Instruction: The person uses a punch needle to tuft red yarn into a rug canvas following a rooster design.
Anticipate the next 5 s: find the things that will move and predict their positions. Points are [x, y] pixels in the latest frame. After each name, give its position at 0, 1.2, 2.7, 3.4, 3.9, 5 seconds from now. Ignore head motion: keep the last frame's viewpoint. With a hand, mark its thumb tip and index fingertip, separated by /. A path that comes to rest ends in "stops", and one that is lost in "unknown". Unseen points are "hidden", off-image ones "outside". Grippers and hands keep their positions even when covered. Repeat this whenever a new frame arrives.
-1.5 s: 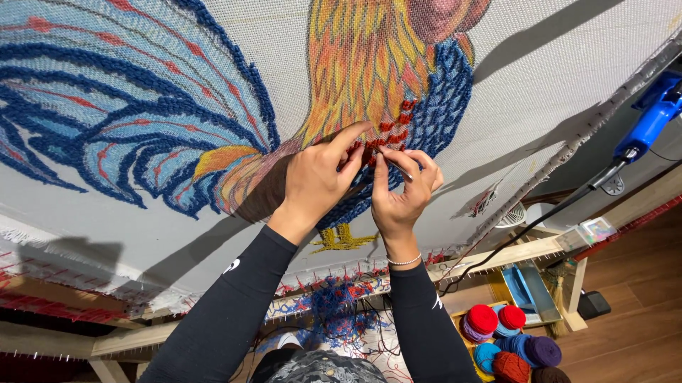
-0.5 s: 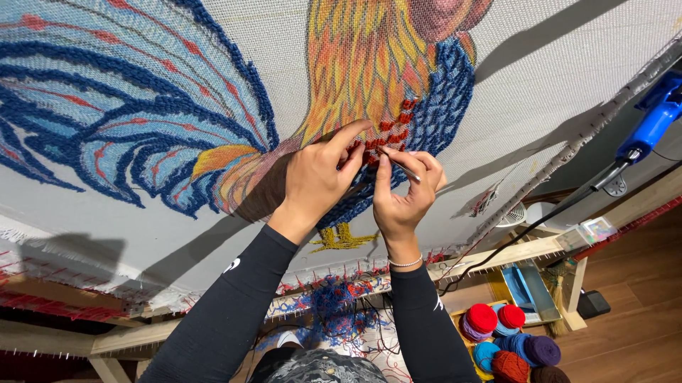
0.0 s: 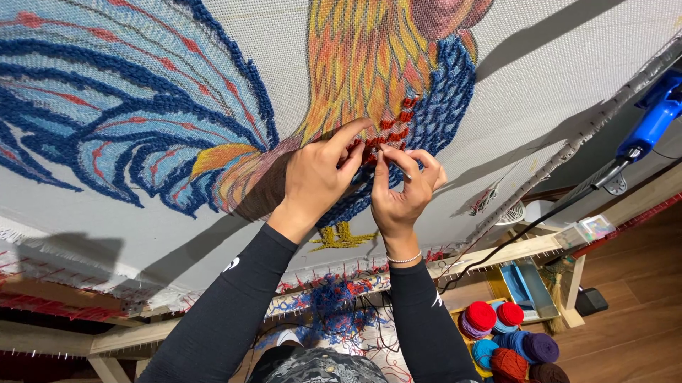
thin metal tweezers: [400, 167] [398, 165] [406, 179] [391, 180] [385, 181] [393, 181]
left hand: [364, 147]/[368, 118] [364, 146]/[368, 119] [361, 172]/[365, 117] [354, 172]/[365, 116] stops
right hand: [379, 157]/[384, 149] [377, 158]/[383, 150] [390, 171]/[398, 162] [372, 170]/[379, 165] stops

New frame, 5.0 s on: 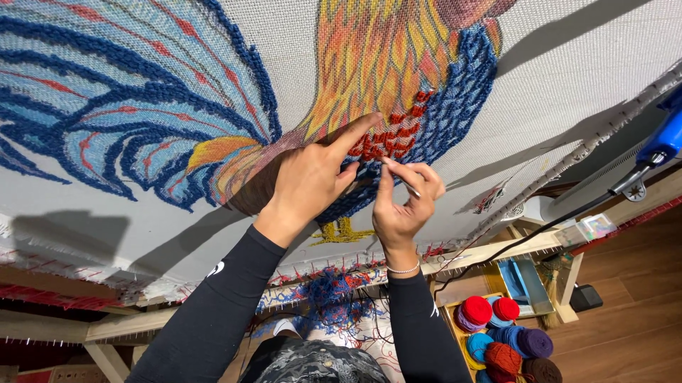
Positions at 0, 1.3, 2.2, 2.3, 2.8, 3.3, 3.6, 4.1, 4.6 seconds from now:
left hand: [360, 166]/[374, 112] [362, 157]/[374, 112] [364, 153]/[371, 111] stops

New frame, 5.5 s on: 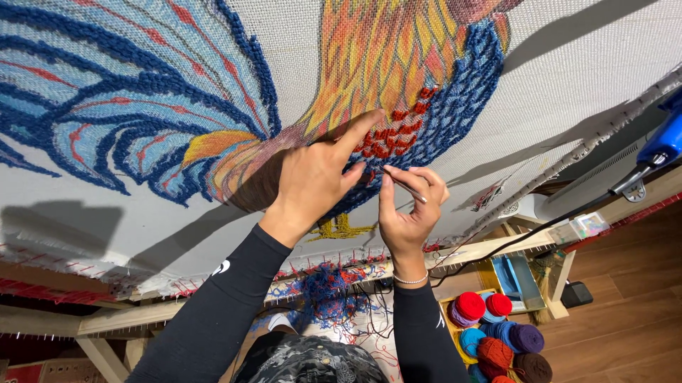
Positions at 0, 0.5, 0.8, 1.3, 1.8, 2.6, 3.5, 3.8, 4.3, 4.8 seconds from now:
thin metal tweezers: [403, 184] [393, 173] [408, 181] [393, 173] [409, 183] [410, 179] [419, 176] [420, 176] [423, 178] [408, 180]
left hand: [366, 165]/[376, 107] [364, 155]/[375, 106] [364, 155]/[378, 106] [363, 154]/[377, 108] [363, 163]/[375, 107] [371, 177]/[376, 140] [369, 181]/[381, 135] [370, 184]/[352, 177] [372, 197]/[341, 193] [369, 193]/[362, 183]
right hand: [383, 177]/[389, 171] [374, 166]/[379, 159] [383, 171]/[390, 163] [375, 166]/[381, 158] [394, 177]/[399, 171] [393, 172]/[399, 164] [401, 170]/[412, 163] [403, 173]/[420, 168] [402, 172]/[409, 166] [390, 173]/[395, 165]

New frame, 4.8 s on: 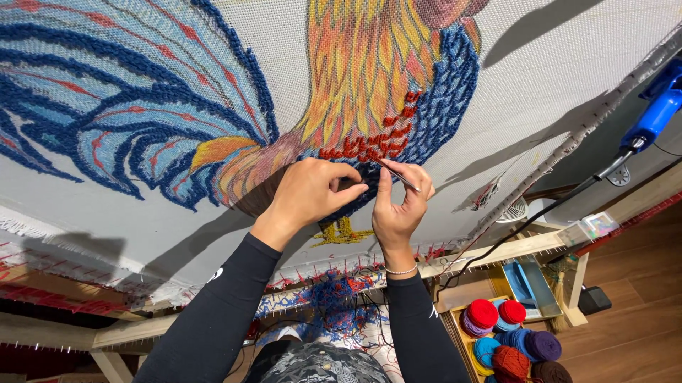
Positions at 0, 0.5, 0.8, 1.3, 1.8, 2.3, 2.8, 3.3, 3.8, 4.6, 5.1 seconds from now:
thin metal tweezers: [400, 177] [394, 173] [393, 173] [392, 176] [393, 175] [391, 173] [392, 175] [391, 173] [390, 182] [386, 182] [390, 174]
left hand: [363, 191]/[356, 181] [356, 176]/[371, 127] stops
right hand: [382, 171]/[386, 163] [379, 169]/[383, 161] [377, 166]/[382, 159] [374, 169]/[379, 160] [375, 168]/[380, 160] [372, 164]/[375, 155] [373, 167]/[378, 158] [372, 164]/[376, 157] [371, 172]/[375, 165] [369, 172]/[372, 166] [375, 165]/[379, 158]

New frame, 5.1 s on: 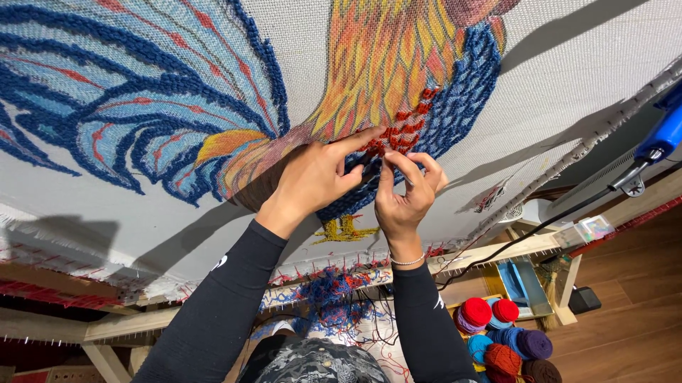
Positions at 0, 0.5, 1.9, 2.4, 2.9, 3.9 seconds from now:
thin metal tweezers: [400, 171] [401, 169] [400, 190] [394, 188] [407, 183] [415, 176]
left hand: [362, 173]/[379, 125] [362, 173]/[379, 125] [360, 173]/[378, 127] [360, 175]/[366, 166] [373, 216]/[356, 211] [371, 179]/[375, 140]
right hand: [384, 162]/[390, 155] [382, 160]/[388, 153] [381, 182]/[381, 179] [379, 187]/[387, 176] [389, 191]/[390, 181] [400, 176]/[399, 170]

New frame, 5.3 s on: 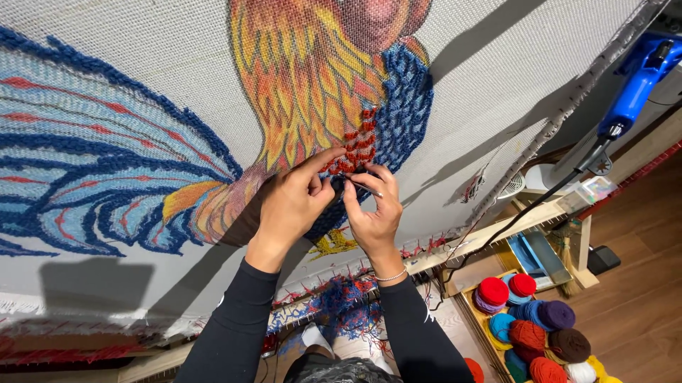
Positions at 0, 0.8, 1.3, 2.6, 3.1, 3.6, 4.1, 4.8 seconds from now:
thin metal tweezers: [362, 186] [365, 185] [369, 187] [369, 188] [373, 188] [372, 189] [368, 187] [385, 190]
right hand: [348, 185]/[355, 177] [348, 183]/[352, 177] [354, 183]/[357, 176] [351, 183]/[358, 176] [358, 182]/[363, 174] [357, 184]/[362, 177] [350, 183]/[356, 175] [367, 183]/[371, 176]

